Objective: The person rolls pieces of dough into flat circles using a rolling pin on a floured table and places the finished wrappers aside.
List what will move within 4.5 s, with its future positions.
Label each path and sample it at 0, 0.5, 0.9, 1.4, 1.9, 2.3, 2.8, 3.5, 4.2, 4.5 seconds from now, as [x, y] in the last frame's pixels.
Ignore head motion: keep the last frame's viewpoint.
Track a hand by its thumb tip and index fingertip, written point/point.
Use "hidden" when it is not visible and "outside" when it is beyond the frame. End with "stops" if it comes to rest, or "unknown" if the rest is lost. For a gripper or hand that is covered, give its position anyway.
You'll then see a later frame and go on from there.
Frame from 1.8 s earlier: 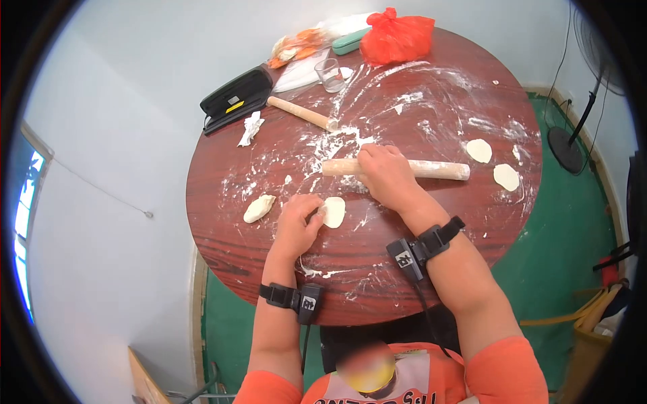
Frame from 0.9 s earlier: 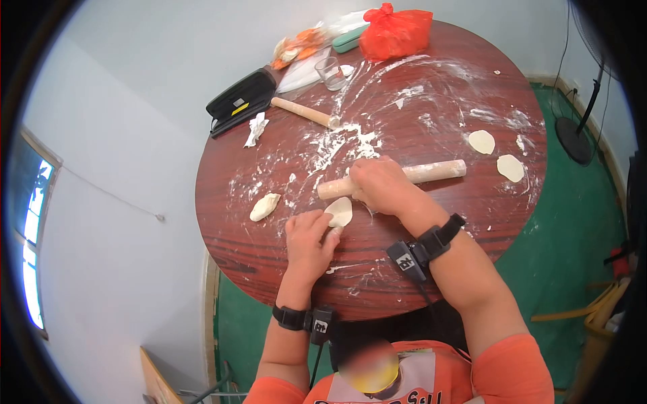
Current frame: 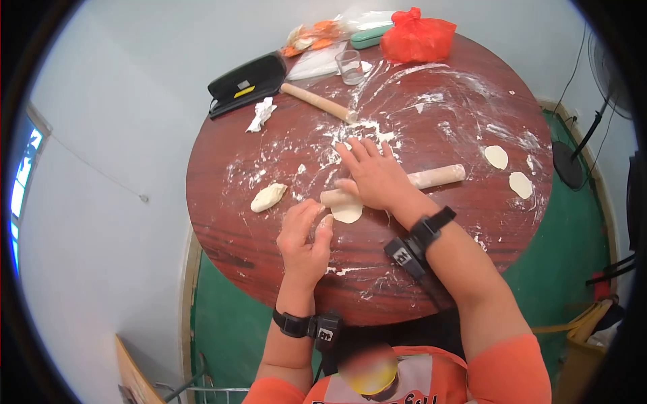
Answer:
long wooden rolling pin: [393, 186] [397, 176] [393, 189] [381, 189] [379, 180] [395, 170] [406, 165] [394, 221] [387, 191] [388, 191]
flat round dough wrapper: [347, 209] [350, 202] [350, 215] [350, 215] [347, 211] [348, 210] [366, 214] [346, 218] stops
left hand: [325, 221]/[322, 206] [360, 242]/[359, 220] [328, 225]/[329, 215] [315, 218]/[313, 205] [330, 218]/[327, 206] [342, 229]/[339, 216] [355, 240]/[358, 222] [311, 221]/[306, 209] [316, 218]/[312, 207] [338, 229]/[337, 218]
right hand: [343, 186]/[343, 151] [365, 187]/[365, 176] [361, 206]/[362, 193] [337, 176]/[331, 139] [342, 183]/[341, 170] [365, 177]/[367, 165] [373, 171]/[377, 159] [361, 234]/[351, 214] [346, 177]/[352, 148] [366, 201]/[361, 189]

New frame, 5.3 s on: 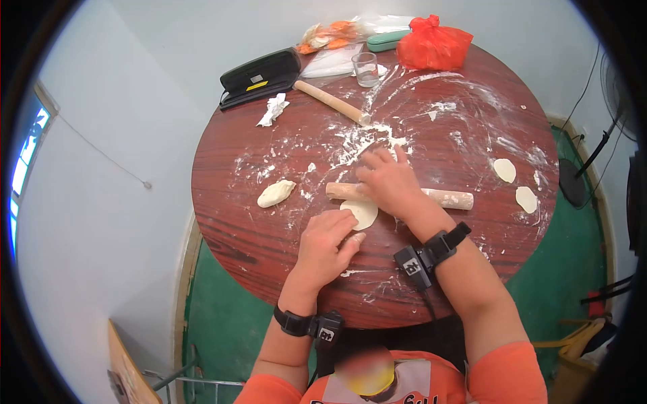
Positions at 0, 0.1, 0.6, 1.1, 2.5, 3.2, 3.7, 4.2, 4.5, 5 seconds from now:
long wooden rolling pin: [400, 196] [400, 196] [404, 204] [404, 185] [416, 205] [413, 190] [416, 192] [421, 182] stops
flat round dough wrapper: [359, 213] [357, 213] [358, 219] [358, 211] [354, 226] stops
left hand: [355, 236]/[354, 222] [364, 244]/[362, 228] [355, 241]/[354, 230] [369, 252]/[369, 224] [333, 222]/[329, 211] [330, 218]/[327, 209] [334, 218]/[330, 209] stops
right hand: [363, 190]/[361, 174] [365, 201]/[365, 185] [356, 211]/[352, 189] [372, 195]/[371, 182] [371, 220]/[370, 213] [353, 186]/[354, 153] [356, 190]/[354, 166] [373, 266]/[368, 233] [390, 281]/[382, 245] [375, 215]/[357, 191]

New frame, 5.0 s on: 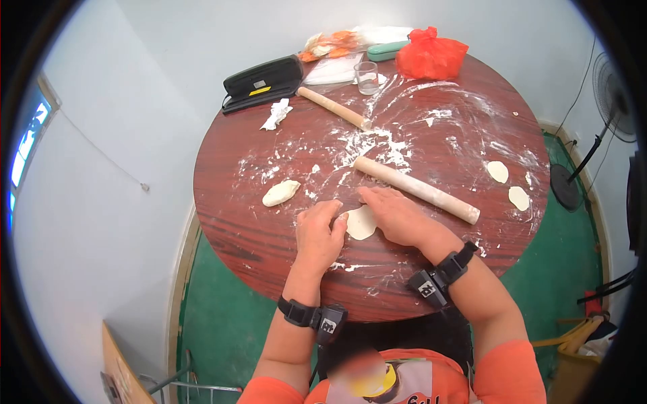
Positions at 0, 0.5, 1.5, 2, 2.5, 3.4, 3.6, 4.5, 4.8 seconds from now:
flat round dough wrapper: [361, 222] [360, 234] [487, 195] [469, 142] stops
oblong lump of dough: [281, 193] [281, 193] [281, 193] [281, 193] [285, 190] [376, 197] [373, 188] [366, 206] [350, 194]
left hand: [343, 216]/[337, 205] [342, 215]/[338, 205] [348, 222]/[342, 210] [348, 220]/[342, 211] [289, 199]/[280, 183] [374, 191]/[379, 197] [373, 197]/[372, 190] [369, 215]/[372, 206] [354, 195]/[359, 194]
right hand: [377, 213]/[361, 190] [371, 255]/[361, 229] [487, 231]/[491, 208] [469, 159]/[466, 147] [363, 203]/[360, 179] [379, 183]/[378, 181] [378, 187]/[368, 176] [378, 208]/[379, 207] [372, 204]/[365, 162]

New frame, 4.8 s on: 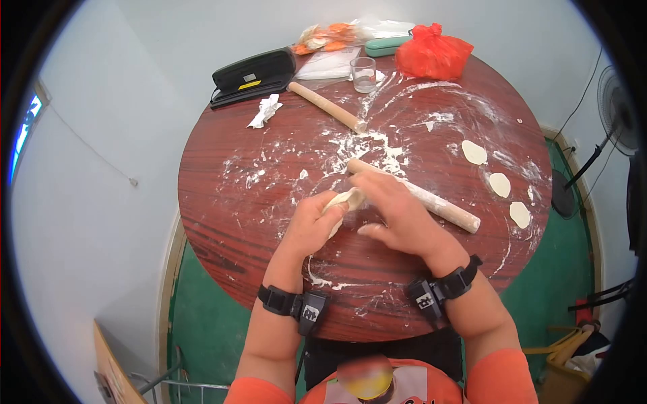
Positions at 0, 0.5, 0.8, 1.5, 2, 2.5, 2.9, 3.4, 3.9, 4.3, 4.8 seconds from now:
long wooden rolling pin: [414, 194] [414, 194] [414, 194] [414, 194] [414, 194] [401, 216] [386, 223] [381, 225] [374, 227] [378, 232] [378, 232]
oblong lump of dough: [340, 208] [349, 218] [292, 193] [303, 213] [310, 216] [315, 215] [322, 224] hidden hidden hidden [298, 230]
small piece of dough: hidden hidden [427, 177] [409, 181] [422, 168] [395, 198] [401, 185] [391, 146] [391, 164] [370, 167] [325, 181]
left hand: [344, 209]/[350, 208] [349, 218]/[354, 216] [299, 194]/[294, 189] [306, 213]/[298, 210] [313, 222]/[315, 211] [322, 221]/[312, 205] [332, 230]/[331, 202] [333, 228]/[331, 203] [336, 229]/[331, 203] [326, 203]/[320, 179] [334, 167]/[339, 161]
right hand: [363, 222]/[358, 176] [369, 224]/[374, 227] [429, 156]/[410, 161] [413, 161]/[399, 147] [420, 151]/[410, 152] [386, 210]/[388, 193] [388, 195]/[398, 184] [395, 142]/[391, 140] [395, 160]/[392, 160] [373, 167]/[369, 161] [354, 189]/[348, 158]

